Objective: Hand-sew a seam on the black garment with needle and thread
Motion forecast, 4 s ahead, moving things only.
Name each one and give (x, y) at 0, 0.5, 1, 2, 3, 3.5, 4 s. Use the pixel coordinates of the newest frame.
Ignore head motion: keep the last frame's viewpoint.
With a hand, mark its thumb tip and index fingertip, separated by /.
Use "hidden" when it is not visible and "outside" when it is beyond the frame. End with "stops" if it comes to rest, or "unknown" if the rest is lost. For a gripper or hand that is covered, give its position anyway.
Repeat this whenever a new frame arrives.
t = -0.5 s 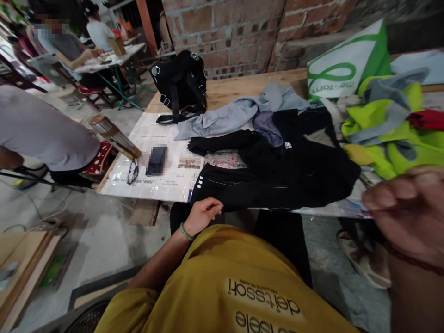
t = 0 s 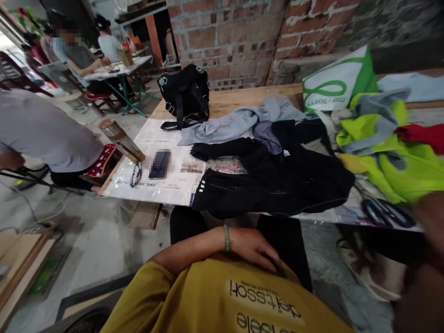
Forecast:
black garment: (264, 192) (264, 192) (264, 192) (258, 190) (260, 186) (287, 142) (273, 189)
sewing needle with thread: hidden hidden (295, 167) (293, 168) (307, 163) (414, 80) (348, 182)
left hand: (274, 264)/(288, 263) (236, 223)/(245, 208) (220, 201)/(224, 197) (209, 172)/(210, 166) (209, 158)/(208, 158) (190, 110)/(188, 108) (198, 199)/(201, 194)

